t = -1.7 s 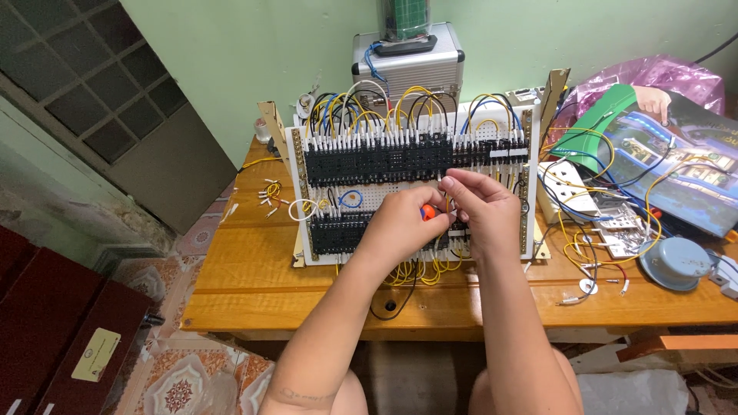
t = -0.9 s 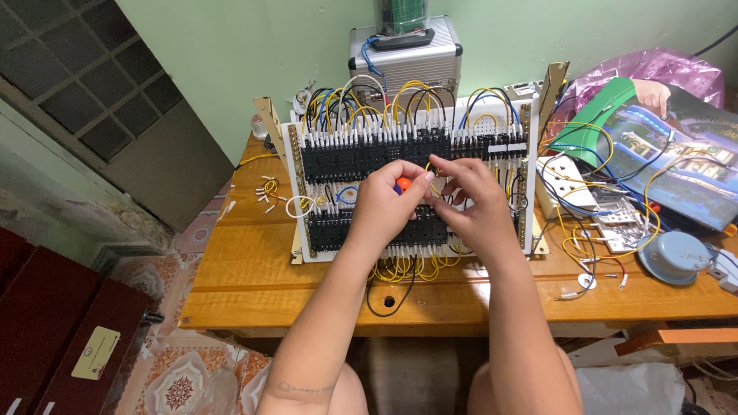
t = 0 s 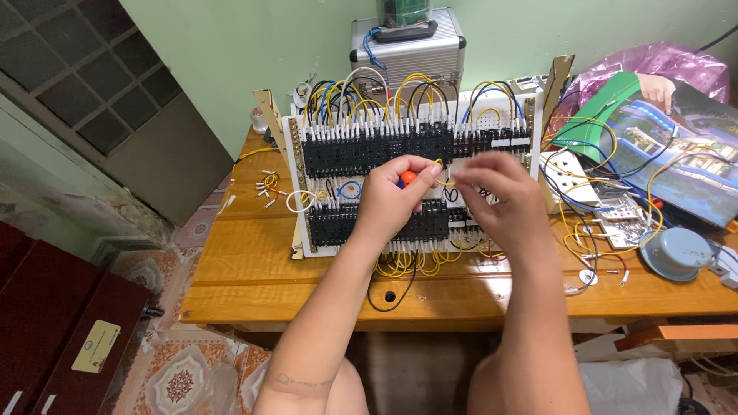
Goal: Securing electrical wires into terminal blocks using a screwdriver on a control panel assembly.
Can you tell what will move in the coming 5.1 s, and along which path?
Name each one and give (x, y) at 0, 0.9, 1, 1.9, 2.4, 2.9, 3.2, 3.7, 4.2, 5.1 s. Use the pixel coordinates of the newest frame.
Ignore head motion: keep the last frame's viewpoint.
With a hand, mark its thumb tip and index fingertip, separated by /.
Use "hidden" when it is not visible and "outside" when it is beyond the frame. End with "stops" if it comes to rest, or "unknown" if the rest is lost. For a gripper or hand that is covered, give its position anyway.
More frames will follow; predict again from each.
orange and blue screwdriver: (407, 180) (413, 181) (414, 182) (410, 185) (406, 184) (408, 189) (410, 194) (407, 195) (414, 202) (409, 197)
short yellow wire: (441, 173) (447, 166) (448, 171) (447, 169) (438, 167) (441, 178) (439, 186) (438, 188) (438, 188) (444, 181)
left hand: (437, 171)/(439, 168) (441, 166)/(445, 172) (444, 166)/(449, 169) (444, 178)/(443, 171) (441, 174)/(442, 168) (437, 182)/(443, 182) (435, 197)/(440, 189) (432, 196)/(433, 188) (433, 192)/(440, 188) (429, 190)/(434, 189)
right hand: (463, 183)/(456, 176) (465, 186)/(462, 185) (455, 211)/(448, 204) (462, 162)/(462, 158) (442, 181)/(439, 160) (438, 189)/(438, 171) (440, 195)/(435, 178) (442, 198)/(436, 183) (439, 196)/(434, 181) (457, 181)/(451, 169)

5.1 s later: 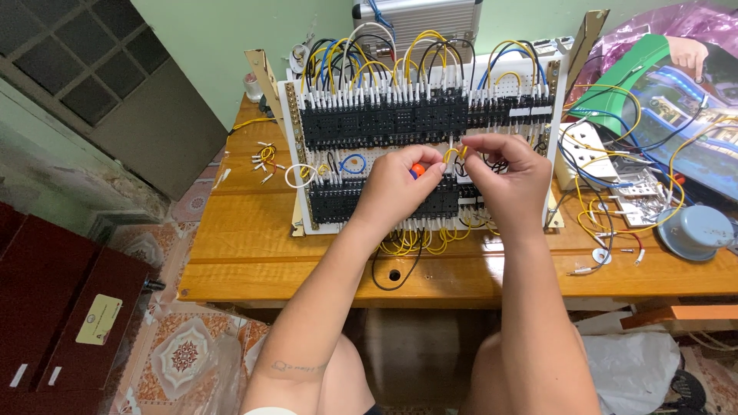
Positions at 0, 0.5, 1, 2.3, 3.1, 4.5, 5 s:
right hand: (469, 154)/(464, 141) (455, 161)/(452, 149) (463, 156)/(460, 149) (454, 157)/(451, 143) (452, 156)/(451, 147) (447, 154)/(449, 142) (443, 159)/(445, 145)

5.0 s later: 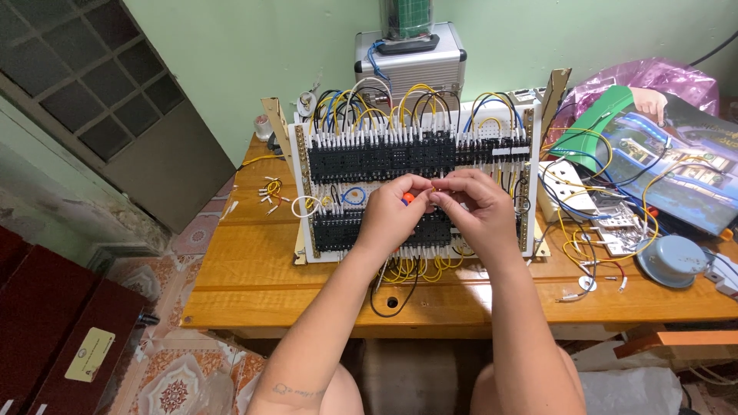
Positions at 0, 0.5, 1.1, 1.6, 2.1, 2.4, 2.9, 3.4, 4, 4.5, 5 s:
right hand: (436, 193)/(437, 181) (437, 194)/(441, 186) (444, 188)/(442, 181) (440, 190)/(442, 181) (444, 194)/(446, 185) (443, 193)/(445, 184) (443, 190)/(443, 185) (443, 188)/(444, 178) (450, 189)/(446, 180) (445, 188)/(441, 180) (452, 180)/(445, 179)

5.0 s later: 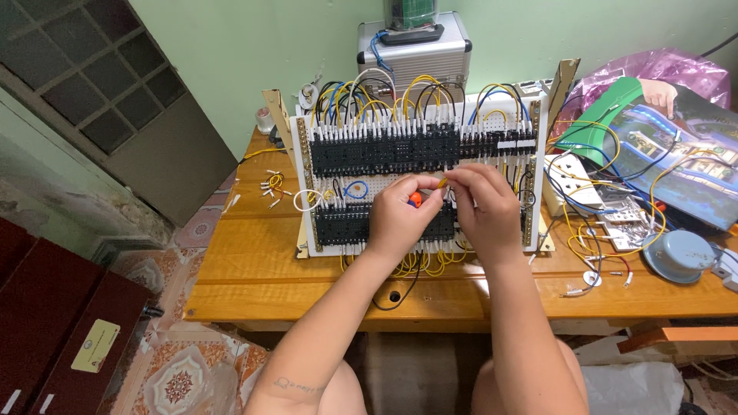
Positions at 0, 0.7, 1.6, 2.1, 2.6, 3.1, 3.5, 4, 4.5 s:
right hand: (454, 174)/(447, 173) (450, 177)/(449, 176) (451, 176)/(453, 172) (444, 180)/(441, 179) (440, 183)/(437, 178) (446, 175)/(445, 177) (448, 179)/(448, 184) (448, 195)/(447, 179) (440, 185)/(441, 181)

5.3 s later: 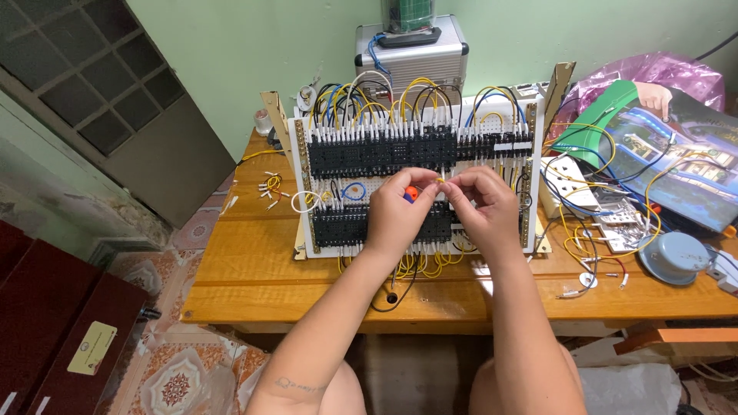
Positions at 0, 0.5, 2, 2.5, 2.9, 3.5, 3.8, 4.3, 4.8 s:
right hand: (445, 183)/(448, 186) (442, 185)/(442, 188) (454, 180)/(452, 184) (458, 175)/(455, 180) (456, 177)/(453, 184) (453, 180)/(451, 187) (453, 182)/(451, 187) (450, 183)/(448, 188) (443, 194)/(444, 196)

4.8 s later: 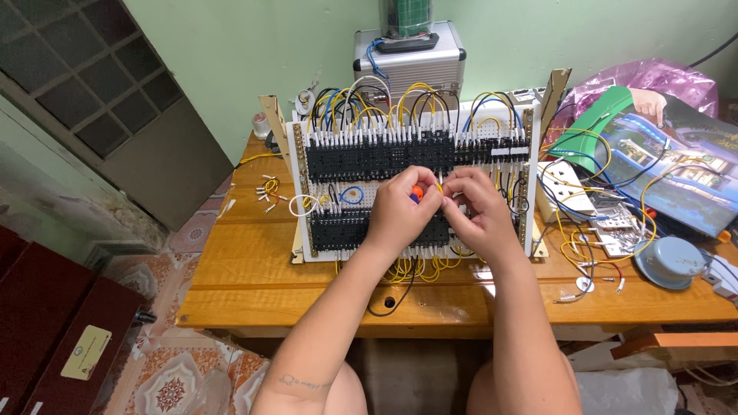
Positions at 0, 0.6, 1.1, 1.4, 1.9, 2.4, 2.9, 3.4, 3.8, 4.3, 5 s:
left hand: (435, 190)/(434, 189) (437, 200)/(438, 190) (432, 201)/(434, 197) (429, 210)/(431, 209) (432, 206)/(436, 195) (430, 200)/(438, 193) (427, 202)/(435, 197) (430, 203)/(437, 201) (430, 204)/(437, 208) (433, 202)/(438, 203) (435, 201)/(436, 201)
right hand: (440, 198)/(441, 200) (444, 192)/(444, 191) (440, 197)/(442, 197) (436, 205)/(440, 203) (444, 190)/(438, 194) (433, 203)/(436, 198) (438, 190)/(441, 180) (436, 193)/(439, 188) stops

